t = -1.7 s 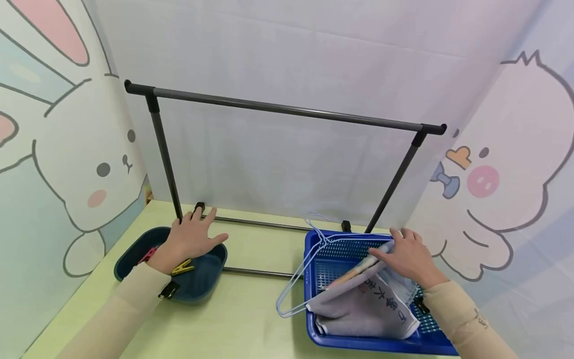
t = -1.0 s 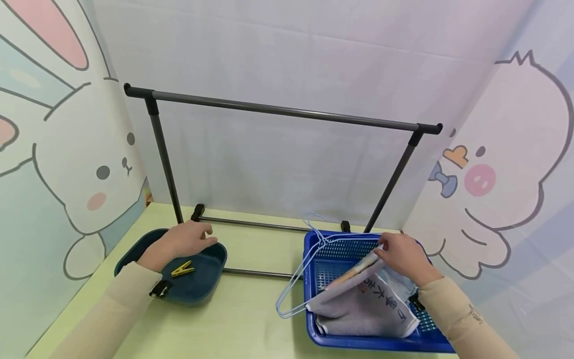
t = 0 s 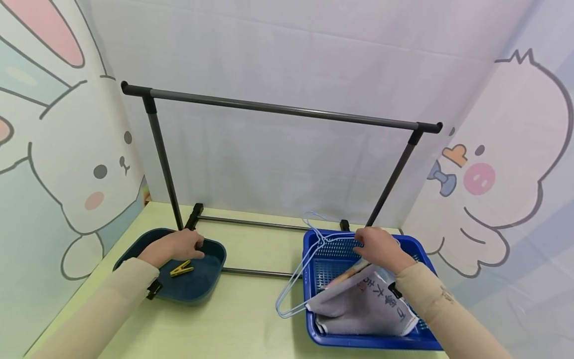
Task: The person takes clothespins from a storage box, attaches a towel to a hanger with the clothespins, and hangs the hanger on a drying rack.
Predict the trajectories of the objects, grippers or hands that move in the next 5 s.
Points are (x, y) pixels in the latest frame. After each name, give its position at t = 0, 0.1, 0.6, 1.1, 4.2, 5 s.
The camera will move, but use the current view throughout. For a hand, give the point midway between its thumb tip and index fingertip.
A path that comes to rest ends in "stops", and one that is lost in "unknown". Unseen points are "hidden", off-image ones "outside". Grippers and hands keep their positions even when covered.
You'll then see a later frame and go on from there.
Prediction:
light blue wire hanger: (329, 261) (329, 261) (329, 261) (330, 262) (337, 256) (347, 254)
left hand: (198, 259) (196, 260) (195, 261) (193, 267) (183, 271) (185, 266)
right hand: (356, 249) (354, 249) (343, 246) (335, 243) (337, 238) (348, 233)

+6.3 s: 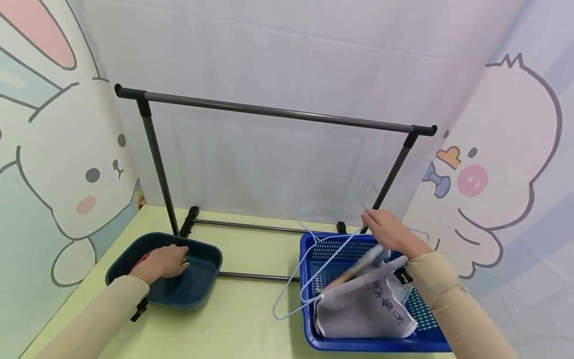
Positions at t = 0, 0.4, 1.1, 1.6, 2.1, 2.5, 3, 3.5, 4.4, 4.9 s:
light blue wire hanger: (363, 250) (369, 245) (377, 241) (385, 235) (391, 230) (395, 227) (401, 223) (404, 221) (402, 213) (404, 209)
gray towel with printed characters: (366, 303) (367, 301) (369, 300) (371, 297) (372, 293) (370, 290) (370, 287) (370, 285) (374, 278) (375, 274)
yellow clothespin: (185, 264) (185, 263) (186, 263) (186, 261) (186, 257) (190, 252) (195, 249) (196, 251) (208, 240) (224, 230)
left hand: (181, 264) (180, 267) (181, 269) (182, 264) (184, 260) (189, 257) (194, 254) (195, 258) (208, 244) (225, 236)
right hand: (367, 223) (373, 218) (384, 213) (391, 206) (398, 200) (403, 196) (414, 194) (421, 192) (422, 182) (424, 177)

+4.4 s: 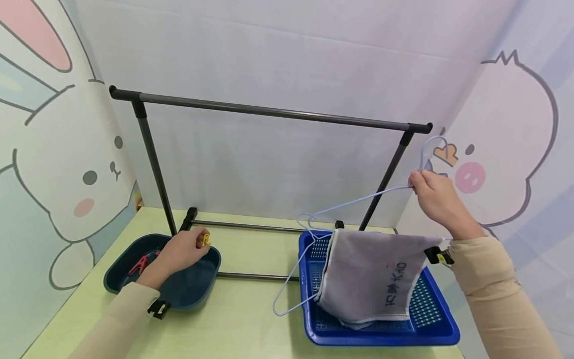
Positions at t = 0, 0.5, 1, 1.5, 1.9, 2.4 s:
light blue wire hanger: (399, 210) (400, 206) (400, 205) (393, 207) (387, 211) hidden
yellow clothespin: (206, 240) (222, 231) (242, 225) (254, 231) (267, 232) hidden
left hand: (206, 245) (223, 236) (243, 230) (256, 234) (270, 235) unknown
right hand: (418, 180) (420, 174) (418, 173) (409, 178) (399, 186) unknown

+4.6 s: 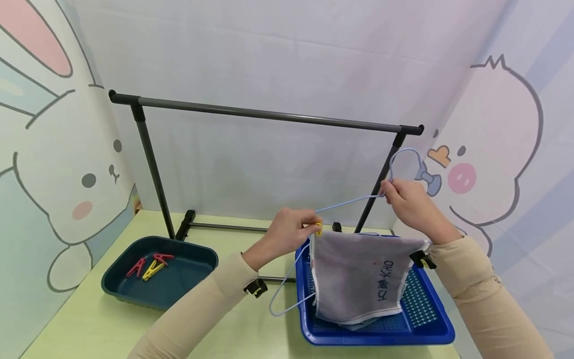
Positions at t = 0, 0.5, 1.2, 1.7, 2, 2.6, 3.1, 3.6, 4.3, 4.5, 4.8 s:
left hand: (323, 231) (327, 232) (330, 234) (330, 235) (330, 236) (329, 233) (331, 229) (326, 229) (309, 227) (302, 225) (291, 223)

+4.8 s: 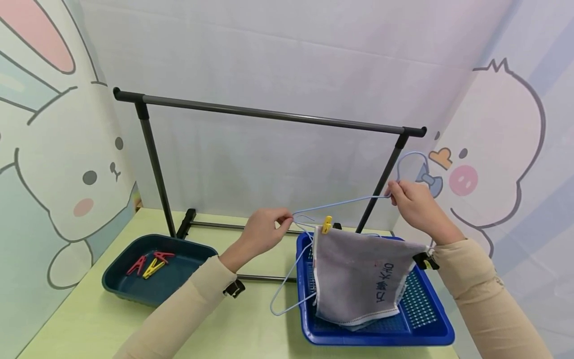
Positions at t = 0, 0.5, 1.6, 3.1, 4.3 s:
left hand: (293, 223) (268, 229) (235, 234) (200, 242) (178, 254)

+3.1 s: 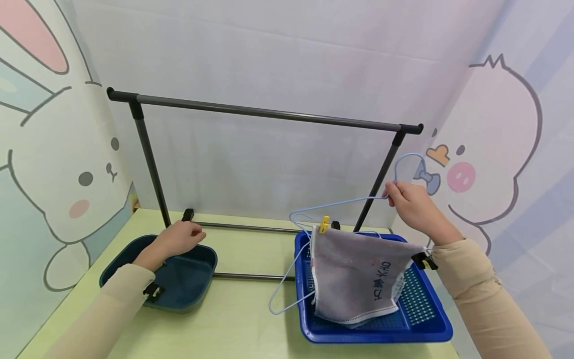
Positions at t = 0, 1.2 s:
left hand: (197, 242) (176, 254)

